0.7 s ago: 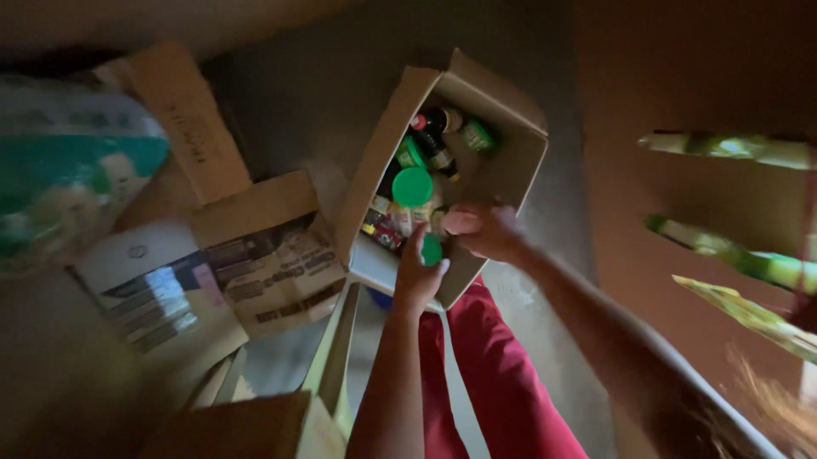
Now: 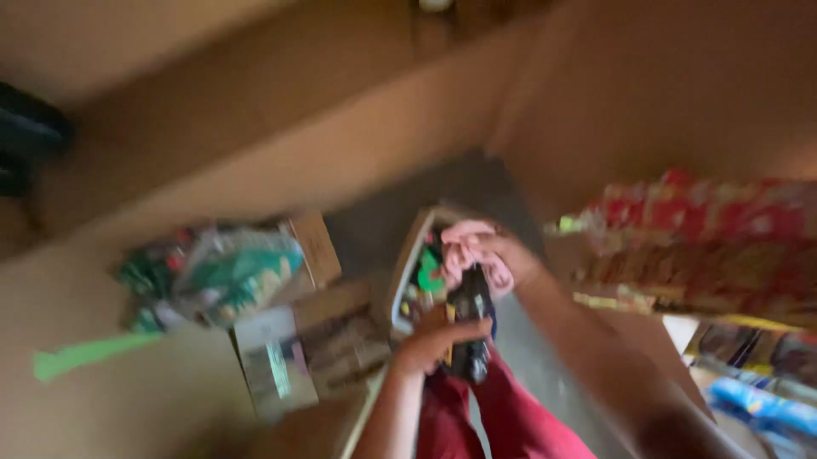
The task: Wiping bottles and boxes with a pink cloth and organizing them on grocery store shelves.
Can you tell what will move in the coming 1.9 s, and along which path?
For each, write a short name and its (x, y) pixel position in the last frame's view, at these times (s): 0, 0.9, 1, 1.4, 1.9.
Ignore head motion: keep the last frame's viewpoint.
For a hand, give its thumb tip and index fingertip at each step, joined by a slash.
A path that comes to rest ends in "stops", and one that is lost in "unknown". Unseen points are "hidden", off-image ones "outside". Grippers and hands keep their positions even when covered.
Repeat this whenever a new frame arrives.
dark sauce bottle with red cap: (470, 319) (546, 201) (590, 163) (653, 19) outside
pink cloth: (472, 250) (623, 261) (665, 215) (797, 85) (756, 7)
left hand: (485, 335)/(484, 329) (631, 217)/(521, 163) (635, 215)/(532, 129) (702, 87)/(588, 13) outside
right hand: (467, 255)/(445, 248) (594, 299)/(607, 233) (618, 273)/(636, 193) (724, 163)/outside (689, 10)/(705, 0)

